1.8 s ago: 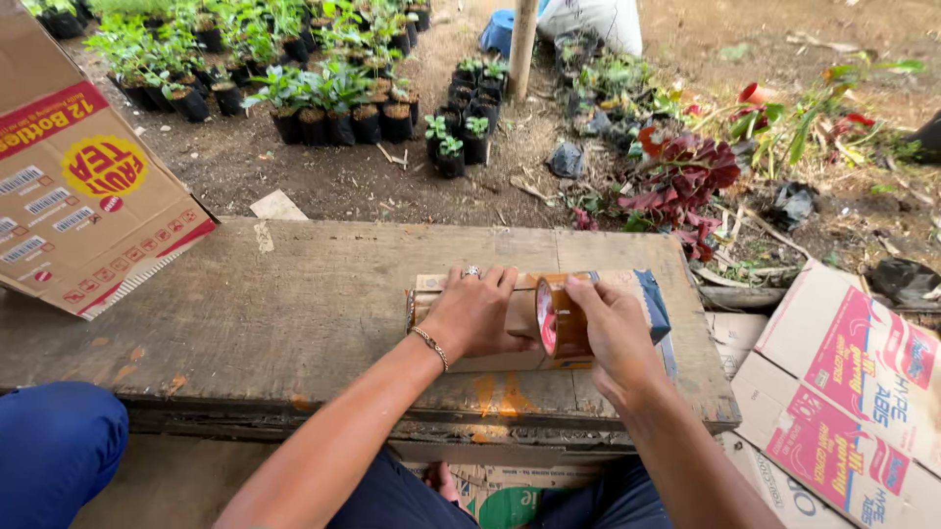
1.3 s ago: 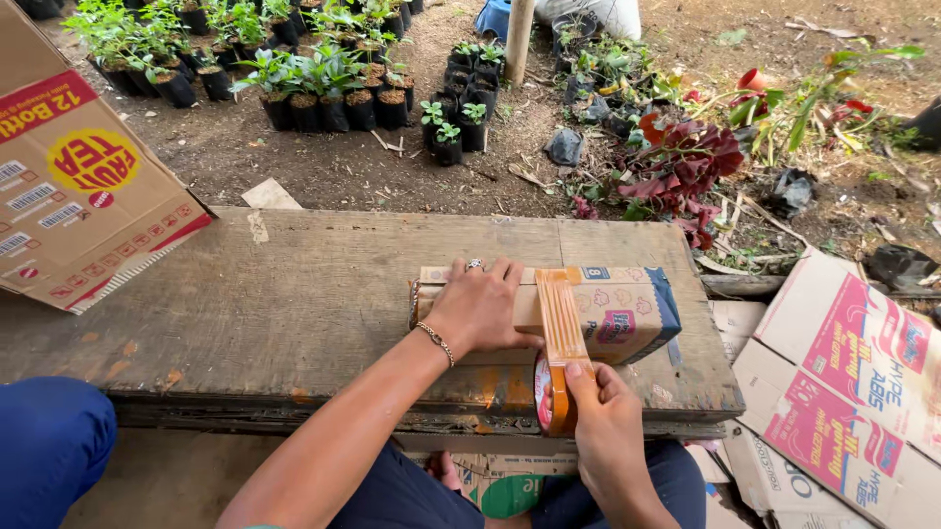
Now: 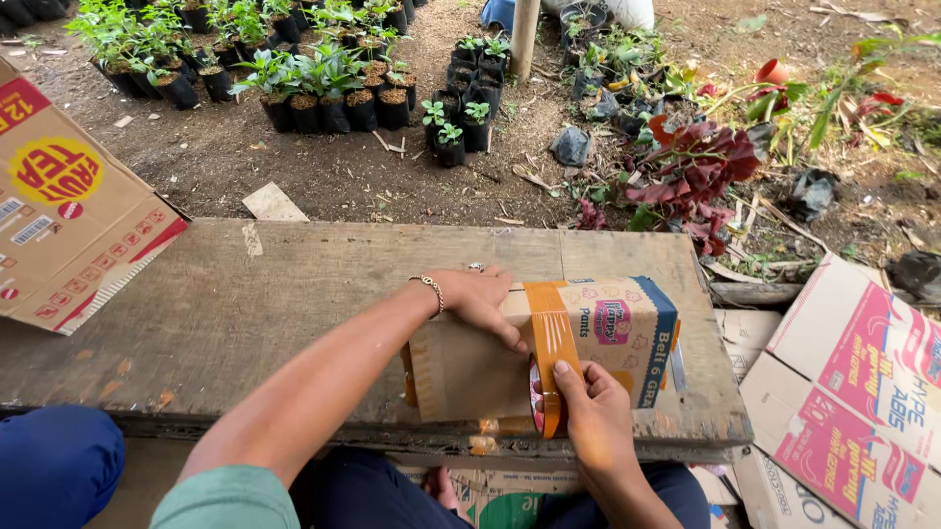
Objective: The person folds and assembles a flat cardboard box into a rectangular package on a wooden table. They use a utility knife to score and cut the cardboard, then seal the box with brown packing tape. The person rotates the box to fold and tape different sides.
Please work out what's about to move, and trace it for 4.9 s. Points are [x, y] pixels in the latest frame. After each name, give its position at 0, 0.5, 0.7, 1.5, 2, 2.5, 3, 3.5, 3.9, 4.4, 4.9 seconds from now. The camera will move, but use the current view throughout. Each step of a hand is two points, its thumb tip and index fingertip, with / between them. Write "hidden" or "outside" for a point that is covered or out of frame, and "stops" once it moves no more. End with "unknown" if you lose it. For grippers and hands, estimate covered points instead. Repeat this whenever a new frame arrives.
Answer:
printed cardboard package: [541, 345] [535, 334] [534, 331] [529, 310] [532, 307] [531, 308] [539, 311] [547, 330] [546, 323] [550, 313] [553, 326]
roll of brown packing tape: [553, 395] [543, 316] [542, 308] [543, 306] [544, 373] [542, 429] [553, 396] [567, 359] [565, 343] [559, 399] [569, 395]
left hand: [516, 354]/[499, 288] [513, 299]/[500, 305] [503, 293]/[491, 232] [487, 375]/[496, 292] [500, 373]/[497, 285] [503, 367]/[497, 283] [501, 345]/[488, 289] [512, 328]/[497, 314] [512, 376]/[519, 274] [504, 318]/[517, 260] [517, 369]/[519, 269]
right hand: [561, 362]/[551, 372] [541, 275]/[533, 289] [538, 265]/[530, 287] [550, 296]/[540, 296] [549, 354]/[543, 351] [550, 409]/[538, 416] [560, 376]/[550, 380] [576, 326]/[563, 335] [592, 317]/[569, 325] [571, 382]/[562, 390] [587, 359]/[571, 367]

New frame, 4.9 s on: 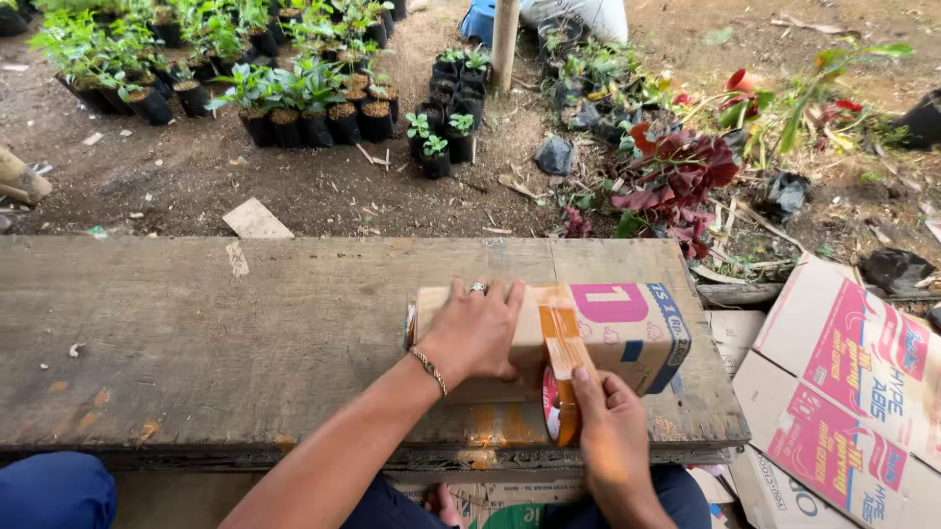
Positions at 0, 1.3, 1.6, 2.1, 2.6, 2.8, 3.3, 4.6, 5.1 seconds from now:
printed cardboard package: [548, 336] [527, 317] [536, 351] [536, 369] stops
roll of brown packing tape: [568, 404] [552, 340] [563, 384] [560, 395] [565, 484] [561, 496] [555, 510] [530, 483] [533, 477]
left hand: [514, 380]/[512, 281] [503, 379]/[506, 289] [512, 421]/[511, 326] [514, 441]/[506, 335] [518, 438]/[510, 337] [520, 440]/[510, 338] [519, 441]/[508, 341] [593, 359]/[528, 298] [482, 454]/[489, 409]
right hand: [584, 368]/[567, 376] [559, 307]/[546, 319] [570, 351]/[557, 356] [561, 388]/[544, 384] [583, 452]/[559, 461] [580, 468]/[558, 475] [568, 484]/[549, 494] [534, 468]/[521, 476] [540, 460]/[527, 465]

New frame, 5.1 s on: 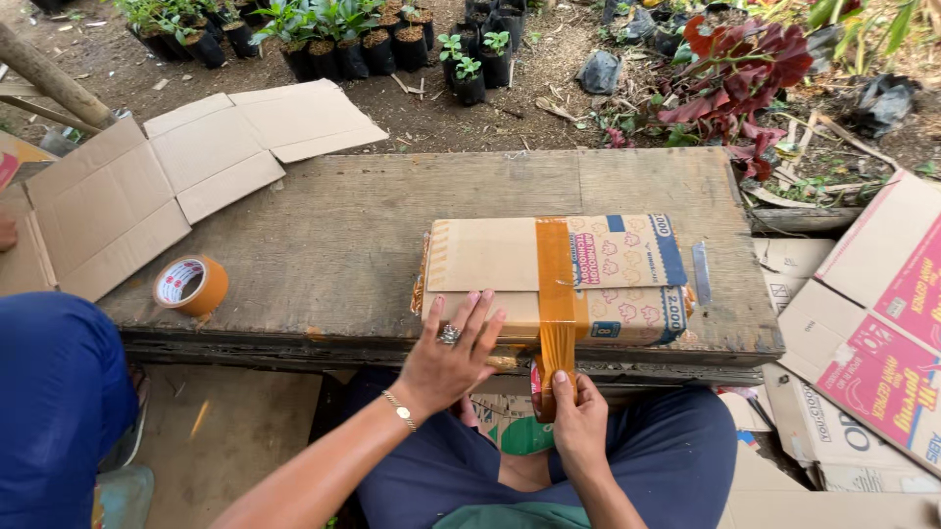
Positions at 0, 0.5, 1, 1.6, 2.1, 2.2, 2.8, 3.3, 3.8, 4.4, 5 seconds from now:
printed cardboard package: [553, 281] [554, 277] [555, 282] [556, 293] [559, 291] [560, 286] [570, 256] [556, 243] [555, 240] [560, 243] [560, 231]
roll of brown packing tape: [553, 388] [563, 392] [562, 396] [563, 409] [573, 404] [575, 398] [598, 281] [582, 213] [584, 215] [587, 294] [573, 273]
left hand: [498, 358]/[502, 311] [503, 353]/[526, 279] [481, 350]/[525, 271] [507, 343]/[527, 327] [516, 328]/[542, 309] [512, 323]/[544, 299] [503, 316]/[519, 216] [503, 277]/[514, 169] [533, 302]/[513, 185] [534, 293]/[522, 184] [525, 257]/[519, 172]
right hand: [561, 372]/[548, 378] [569, 379]/[557, 384] [571, 381]/[557, 386] [576, 394]/[562, 396] [586, 392]/[570, 391] [587, 383]/[571, 386] [599, 225]/[579, 254] [577, 157]/[568, 190] [586, 156]/[570, 189] [601, 255]/[576, 271] [581, 240]/[563, 256]

